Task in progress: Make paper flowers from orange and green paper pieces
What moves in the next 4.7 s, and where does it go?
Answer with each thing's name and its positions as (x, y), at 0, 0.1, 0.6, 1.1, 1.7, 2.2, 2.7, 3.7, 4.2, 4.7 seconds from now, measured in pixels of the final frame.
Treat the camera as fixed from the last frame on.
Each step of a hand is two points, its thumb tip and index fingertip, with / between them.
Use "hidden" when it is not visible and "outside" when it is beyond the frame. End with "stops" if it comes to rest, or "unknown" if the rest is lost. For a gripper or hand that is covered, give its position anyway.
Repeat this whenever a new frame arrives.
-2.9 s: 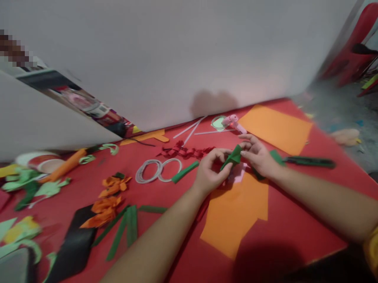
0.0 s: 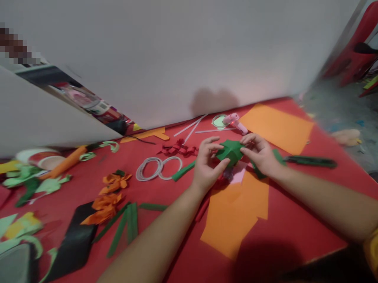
left hand: (228, 159)/(222, 150) (227, 159)/(224, 149) (225, 152)/(223, 145) (220, 150)/(221, 149) (228, 157)/(223, 148) (231, 162)/(227, 153) (231, 164)/(229, 153) (223, 152)/(222, 148) (230, 158)/(226, 146) (229, 157)/(230, 152)
right hand: (240, 148)/(245, 145) (241, 147)/(245, 141) (240, 146)/(246, 139) (240, 145)/(240, 145) (236, 156)/(233, 155) (232, 165)/(234, 159) (233, 163)/(235, 160) (238, 157)/(237, 159) (238, 156)/(236, 158) (236, 160)/(234, 158)

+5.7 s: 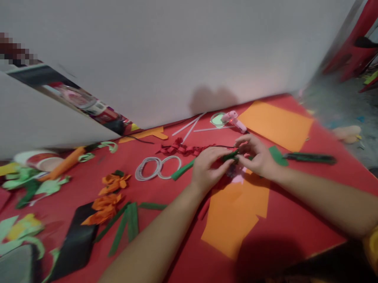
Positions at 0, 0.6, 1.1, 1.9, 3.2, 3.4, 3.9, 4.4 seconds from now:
left hand: (233, 159)/(233, 153) (228, 157)/(227, 150) (232, 161)/(233, 157) (233, 161)/(233, 151) (225, 153)/(218, 152) (219, 148)/(218, 148) (225, 156)/(223, 144) (222, 155)/(226, 150)
right hand: (236, 158)/(236, 144) (233, 158)/(233, 156) (236, 155)/(236, 158) (233, 155)/(234, 157) (236, 154)/(237, 153) (238, 148)/(242, 146) (236, 149)/(239, 150) (235, 152)/(238, 151)

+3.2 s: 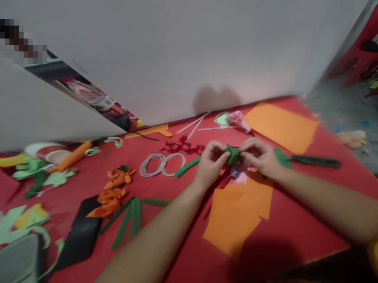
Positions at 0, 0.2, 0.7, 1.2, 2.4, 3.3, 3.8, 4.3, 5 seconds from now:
left hand: (230, 152)/(223, 151) (224, 148)/(223, 148) (229, 156)/(227, 144) (226, 155)/(231, 150) (230, 156)/(226, 144) (235, 159)/(233, 147) (225, 153)/(231, 147) (229, 156)/(234, 149) (226, 156)/(229, 154)
right hand: (241, 154)/(241, 153) (243, 148)/(246, 147) (241, 149)/(244, 150) (240, 152)/(242, 151) (245, 146)/(248, 147) (244, 146)/(247, 147) (242, 149)/(244, 146) (242, 147)/(245, 144) (239, 150)/(241, 142)

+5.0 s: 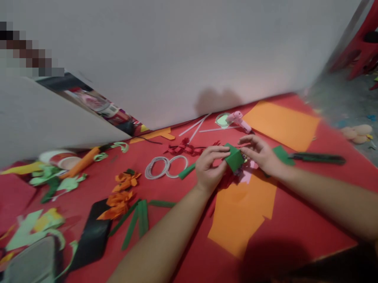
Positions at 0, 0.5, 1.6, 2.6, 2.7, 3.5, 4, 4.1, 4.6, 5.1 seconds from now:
folded green paper square: (234, 158) (238, 154) (239, 150) (235, 147) (235, 148) (235, 148) (237, 154) (237, 152) (241, 150) (233, 141)
left hand: (227, 156)/(230, 154) (226, 153)/(229, 152) (222, 153)/(230, 153) (231, 153)/(230, 146) (230, 153)/(229, 147) (228, 150)/(227, 148) (228, 150)/(227, 149) (228, 150)/(227, 150) (233, 154)/(233, 152) (223, 149)/(221, 153)
right hand: (240, 150)/(241, 142) (245, 145)/(246, 136) (243, 145)/(248, 135) (240, 151)/(241, 149) (241, 150)/(241, 148) (240, 152)/(239, 146) (239, 152)/(238, 147) (239, 151)/(239, 146) (241, 147)/(241, 137) (237, 157)/(242, 138)

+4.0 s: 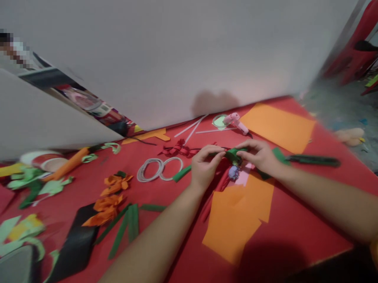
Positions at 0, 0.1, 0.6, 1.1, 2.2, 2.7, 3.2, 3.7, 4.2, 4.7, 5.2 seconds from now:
folded green paper square: (233, 156) (234, 154) (238, 152) (229, 142) (233, 154) (234, 154) (235, 155) (236, 153) (232, 154) (231, 157) (230, 157)
left hand: (224, 152)/(224, 151) (225, 152)/(224, 152) (230, 156)/(229, 154) (220, 151)/(217, 155) (236, 164)/(234, 145) (235, 164)/(232, 146) (235, 162)/(235, 148) (235, 164)/(237, 154) (233, 160)/(233, 153) (235, 163)/(233, 149) (234, 165)/(232, 150)
right hand: (235, 154)/(234, 149) (236, 153)/(236, 148) (238, 149)/(238, 138) (233, 159)/(239, 139) (239, 149)/(241, 143) (236, 155)/(237, 143) (235, 158)/(237, 144) (235, 157)/(237, 148) (237, 158)/(233, 154) (234, 162)/(232, 156) (236, 160)/(234, 160)

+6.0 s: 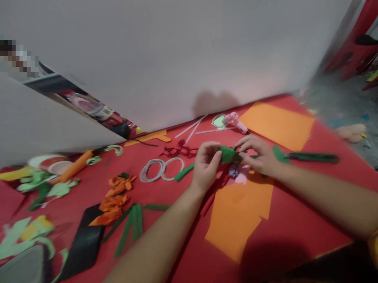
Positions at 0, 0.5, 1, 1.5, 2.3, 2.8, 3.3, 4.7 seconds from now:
folded green paper square: (229, 155) (231, 154) (230, 155) (235, 153) (231, 155) (232, 148) (230, 147) (232, 153)
left hand: (220, 151)/(219, 147) (219, 153)/(219, 155) (219, 153)/(219, 157) (227, 155)/(226, 153) (228, 156)/(222, 152) (223, 152)/(224, 149) (221, 149)/(218, 142) (224, 152)/(223, 152)
right hand: (239, 154)/(240, 156) (240, 152)/(239, 153) (238, 152)/(241, 143) (242, 142)/(247, 139) (233, 157)/(237, 155) (240, 145)/(240, 143) (236, 153)/(235, 143) (234, 152)/(235, 148)

